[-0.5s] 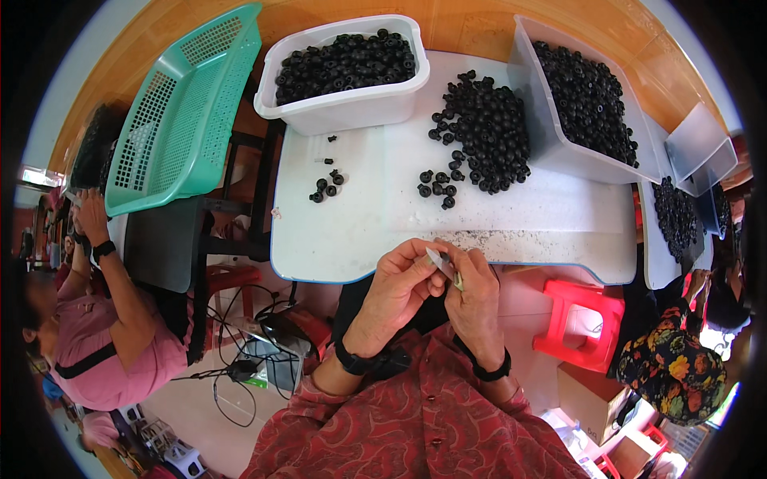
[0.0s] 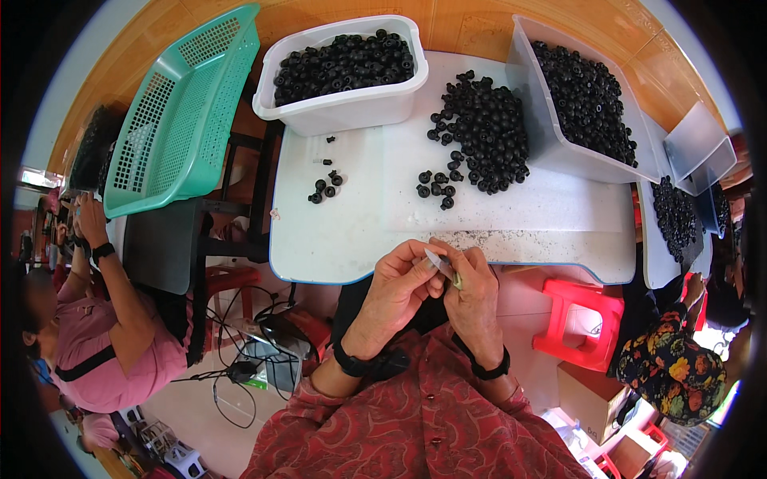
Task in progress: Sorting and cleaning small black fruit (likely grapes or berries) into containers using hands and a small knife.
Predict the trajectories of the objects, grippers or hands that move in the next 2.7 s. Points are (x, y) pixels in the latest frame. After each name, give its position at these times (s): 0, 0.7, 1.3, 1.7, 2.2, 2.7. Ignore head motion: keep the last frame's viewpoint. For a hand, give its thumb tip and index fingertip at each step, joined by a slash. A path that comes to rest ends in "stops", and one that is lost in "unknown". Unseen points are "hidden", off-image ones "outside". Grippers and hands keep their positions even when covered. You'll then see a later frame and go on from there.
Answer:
small knife with pale green handle: (445, 267) (481, 257) (503, 265) (488, 266) (445, 276) (463, 274)
right hand: (448, 273)/(438, 242) (460, 258)/(458, 240) (459, 267)/(457, 272) (459, 267)/(456, 257) (449, 277)/(440, 246) (457, 277)/(446, 247)

